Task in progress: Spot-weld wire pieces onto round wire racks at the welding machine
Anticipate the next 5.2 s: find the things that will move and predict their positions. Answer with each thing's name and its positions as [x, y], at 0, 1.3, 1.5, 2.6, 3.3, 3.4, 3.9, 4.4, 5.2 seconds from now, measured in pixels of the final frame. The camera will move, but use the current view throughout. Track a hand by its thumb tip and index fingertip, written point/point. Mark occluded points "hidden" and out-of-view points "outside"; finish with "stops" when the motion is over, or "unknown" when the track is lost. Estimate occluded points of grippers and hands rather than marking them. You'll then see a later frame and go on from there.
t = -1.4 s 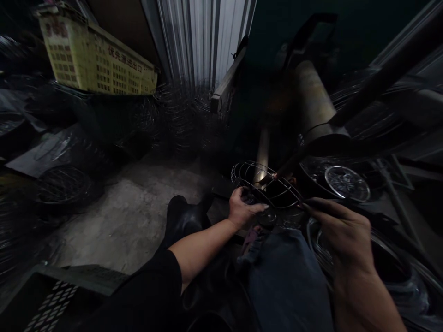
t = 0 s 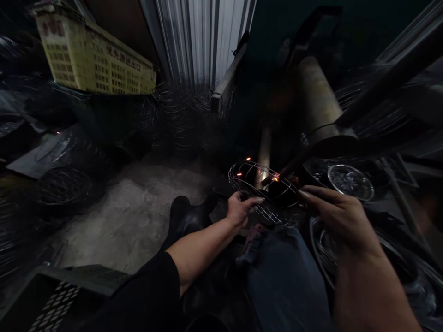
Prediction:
round wire rack: [267, 192] [268, 194] [271, 196] [271, 198] [273, 199] [270, 196] [270, 196] [271, 197] [267, 194]
left hand: [263, 199]/[250, 193] [252, 196]/[249, 205] [258, 216]/[253, 195] [265, 216]/[260, 198] [271, 214]/[257, 191] [270, 212]/[253, 188] [269, 209]/[252, 187] [271, 210]/[253, 191] [265, 201]/[250, 191]
right hand: [298, 194]/[300, 190] [302, 196]/[302, 190] [312, 219]/[309, 210] [301, 213]/[302, 204] [307, 218]/[306, 209] [302, 211]/[304, 203] [306, 208]/[302, 200] [306, 211]/[306, 202] [296, 193]/[295, 186]

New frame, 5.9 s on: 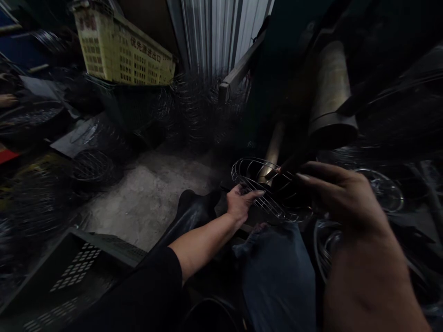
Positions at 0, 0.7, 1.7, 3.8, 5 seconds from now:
left hand: [264, 192]/[253, 185] [261, 192]/[253, 192] [251, 188]/[251, 193] [266, 209]/[260, 186] unknown

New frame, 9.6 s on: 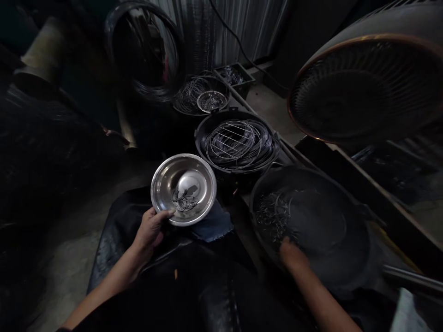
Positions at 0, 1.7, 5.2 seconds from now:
shiny steel bowl: [183, 189] [183, 201] [183, 201]
left hand: [177, 213]/[173, 207] [176, 228]/[171, 222] [174, 230]/[172, 220]
right hand: [285, 248]/[282, 241] [267, 232]/[271, 232] [270, 224]/[257, 204]

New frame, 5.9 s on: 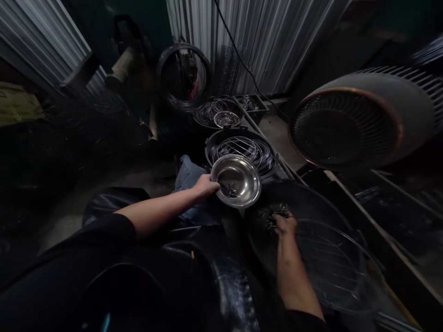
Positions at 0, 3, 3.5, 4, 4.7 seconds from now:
shiny steel bowl: [235, 181] [215, 181] [211, 184] [210, 181] [248, 191]
handful of short wire pieces: [277, 216] [261, 216] hidden hidden [294, 220]
left hand: [218, 189]/[220, 186] [200, 189]/[199, 186] [201, 189]/[198, 186] [201, 191]/[198, 185] [231, 194]/[232, 190]
right hand: [269, 204]/[276, 208] [260, 224]/[268, 216] [248, 218]/[259, 200] [247, 218]/[248, 214] [285, 218]/[292, 216]

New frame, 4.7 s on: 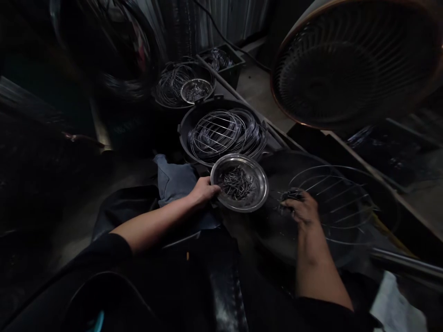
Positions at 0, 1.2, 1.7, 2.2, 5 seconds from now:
shiny steel bowl: [239, 183] hidden hidden [138, 249] [135, 234]
round wire rack: [218, 133] [212, 138] [204, 138] [42, 195] [108, 163]
left hand: [221, 191]/[222, 186] [215, 159]/[208, 152] [192, 140]/[194, 138] [0, 227]/[15, 216] [62, 173]/[63, 168]

